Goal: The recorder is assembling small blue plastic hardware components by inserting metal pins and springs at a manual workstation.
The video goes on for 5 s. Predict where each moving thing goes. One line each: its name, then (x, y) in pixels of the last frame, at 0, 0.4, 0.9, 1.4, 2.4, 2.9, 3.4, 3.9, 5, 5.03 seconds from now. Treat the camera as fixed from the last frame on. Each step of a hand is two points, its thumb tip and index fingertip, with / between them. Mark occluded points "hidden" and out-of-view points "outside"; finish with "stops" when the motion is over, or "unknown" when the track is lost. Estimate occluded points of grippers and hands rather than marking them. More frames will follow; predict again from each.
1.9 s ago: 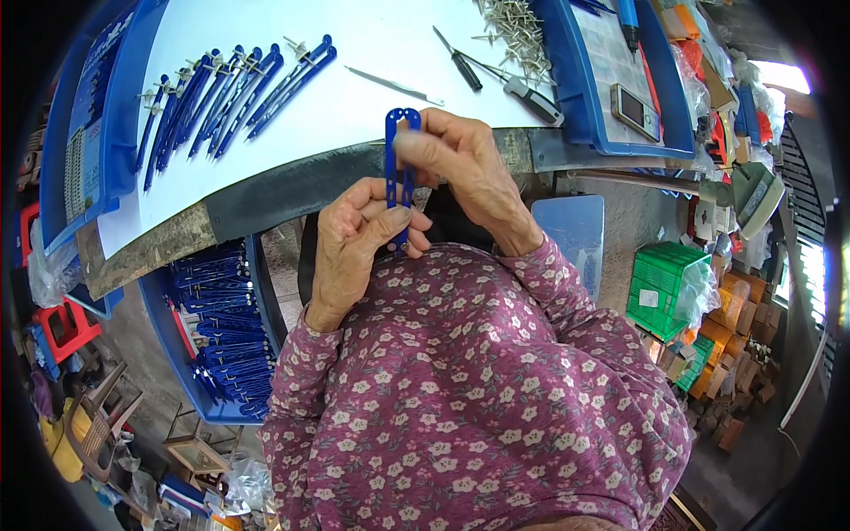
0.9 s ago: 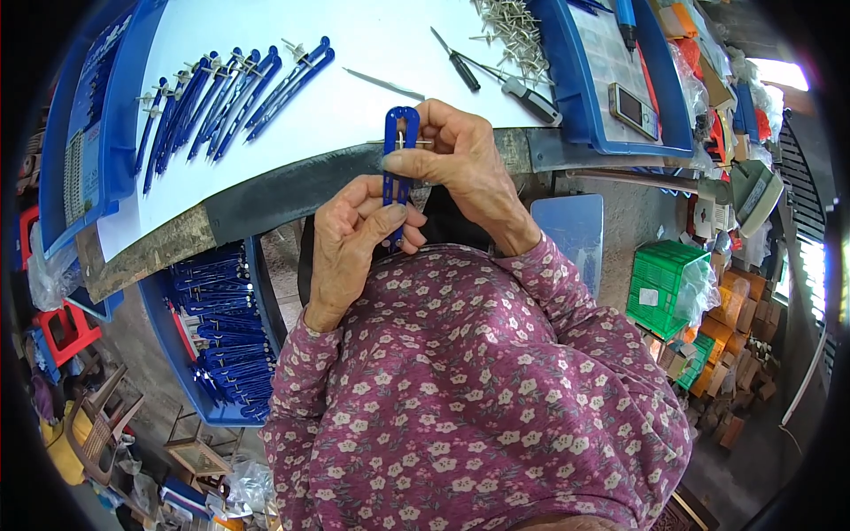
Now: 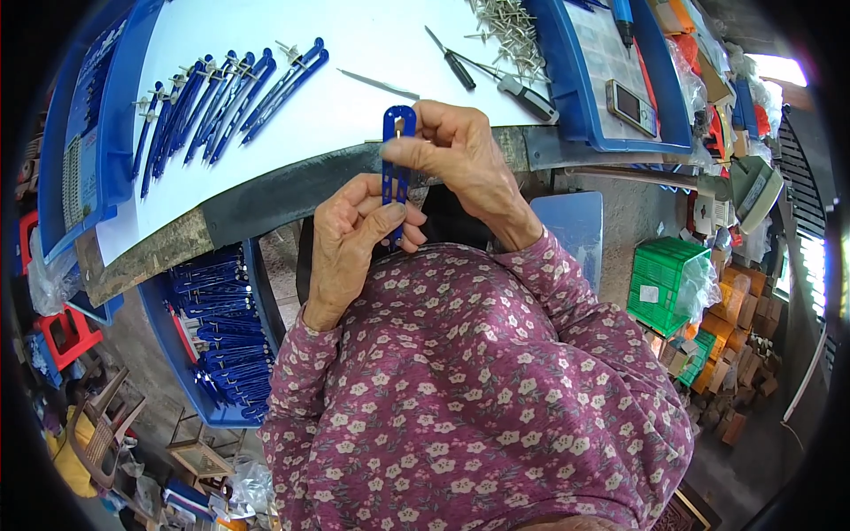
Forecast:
blue two-legged drawing compass: (396, 174) (396, 170) (393, 166) (394, 172) (387, 151) (407, 101) (522, 89) (693, 33) outside outside
left hand: (401, 202)/(406, 193) (398, 198)/(405, 187) (396, 198)/(405, 187) (398, 201)/(406, 190) (395, 179)/(400, 172) (405, 140)/(390, 117) (473, 165)/(460, 94) (390, 157)/(376, 104) (324, 145)/(327, 128) (324, 145)/(328, 129)
right hand: (388, 146)/(401, 156) (397, 139)/(403, 158) (385, 161)/(387, 151) (377, 152)/(389, 144) (390, 154)/(384, 128) (396, 126)/(411, 105) (489, 101)/(500, 101) (634, 27)/(636, 25) outside outside

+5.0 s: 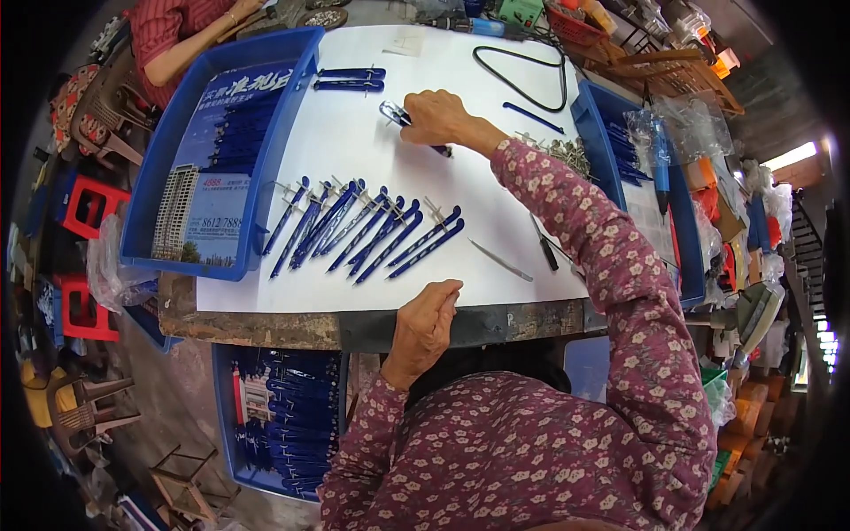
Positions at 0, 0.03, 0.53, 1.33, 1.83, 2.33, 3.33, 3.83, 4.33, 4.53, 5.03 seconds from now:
blue two-legged drawing compass: (416, 127) (414, 130) (407, 122) (374, 117) (339, 109) (325, 108) (335, 107) stops
blue compass leg with metal screw: (425, 238) (425, 238) (425, 238) (425, 238) (425, 238) (425, 238) (422, 235) (428, 246) (437, 258) (440, 259) (445, 252)
blue compass leg with metal screw: (429, 250) (429, 250) (429, 250) (429, 250) (429, 250) (429, 250) (420, 246) (423, 256) (431, 267) (434, 267) (438, 247)
left hand: (452, 296)/(457, 285) (453, 297)/(457, 285) (452, 297)/(460, 284) (453, 297)/(459, 284) (456, 296)/(462, 283) (452, 298)/(458, 283) (434, 243)/(434, 229) (429, 245)/(439, 232) (435, 257)/(449, 244) (437, 257)/(449, 245) (447, 240)/(448, 225)
right hand: (410, 132)/(419, 121) (409, 131)/(420, 121) (400, 114)/(424, 125) (400, 117)/(398, 105) (360, 116)/(374, 94) (363, 109)/(378, 85) (635, 194)/(628, 191) (624, 187)/(620, 189) (622, 177)/(618, 164) (622, 177)/(617, 165) (631, 178)/(629, 167)

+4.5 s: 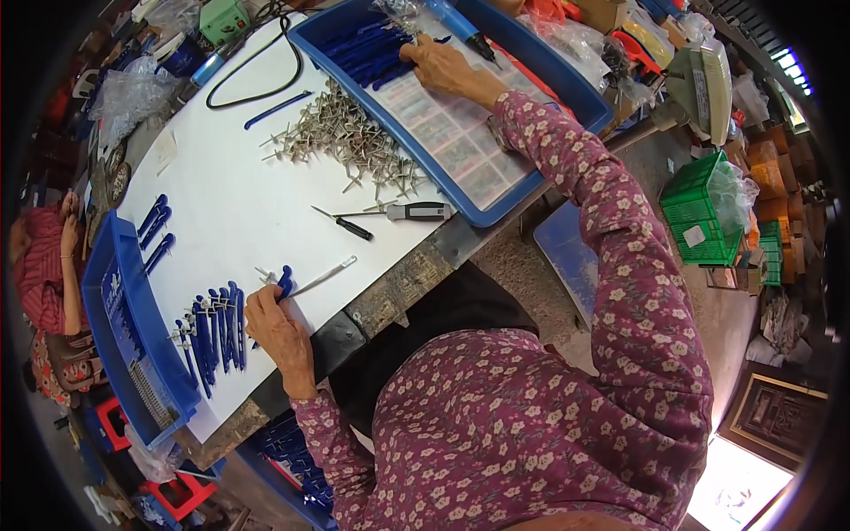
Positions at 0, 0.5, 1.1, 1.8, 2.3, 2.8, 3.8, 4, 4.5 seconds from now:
blue compass leg with metal screw: (280, 307) (249, 322) (275, 340) (309, 332) (311, 334) (303, 339) (288, 359) (293, 354) (287, 350)
blue compass leg with metal screw: (283, 315) (271, 300) stops
plain blue compass leg: hidden hidden (410, 168) (348, 293) (347, 299) (330, 303) (323, 308) (322, 304) (317, 309)
left hand: (279, 306)/(277, 291) (242, 314)/(238, 300) (259, 320)/(261, 300) (310, 312)/(304, 297) (309, 314)/(310, 299) (297, 320)/(297, 306) (271, 334)/(280, 316) (275, 329)/(285, 304) (276, 324)/(287, 303)
right hand: (419, 64)/(405, 57) (428, 57)/(415, 50) (350, 124)/(340, 133) (325, 266)/(320, 283) (320, 290)/(325, 301) (306, 309)/(306, 308) (302, 285)/(283, 298) (303, 282)/(281, 294) (302, 289)/(285, 300)

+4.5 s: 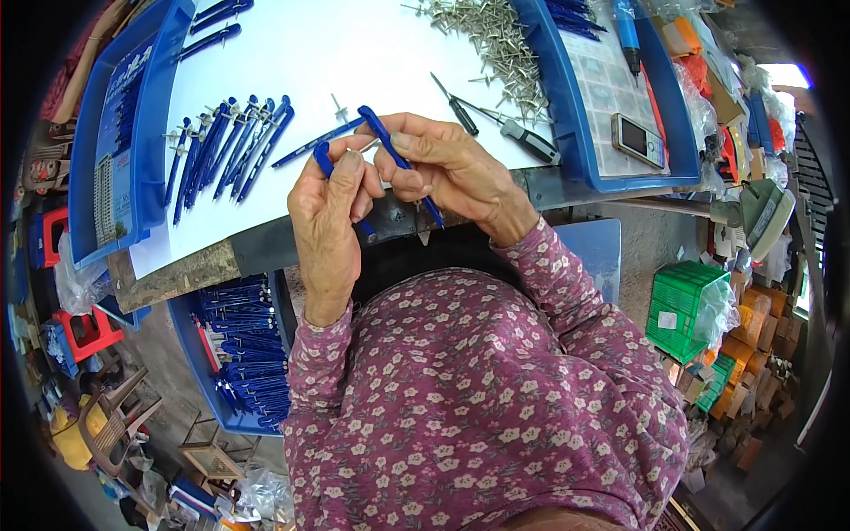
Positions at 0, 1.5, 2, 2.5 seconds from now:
blue compass leg with metal screw: (344, 190) (333, 200) (348, 213) (369, 216)
left hand: (351, 153)/(370, 140) (342, 163)/(358, 154) (340, 167)/(367, 156) (365, 169)/(378, 166)
right hand: (403, 134)/(367, 136) (383, 152)/(367, 150) (388, 153)/(377, 147) (399, 156)/(391, 149)

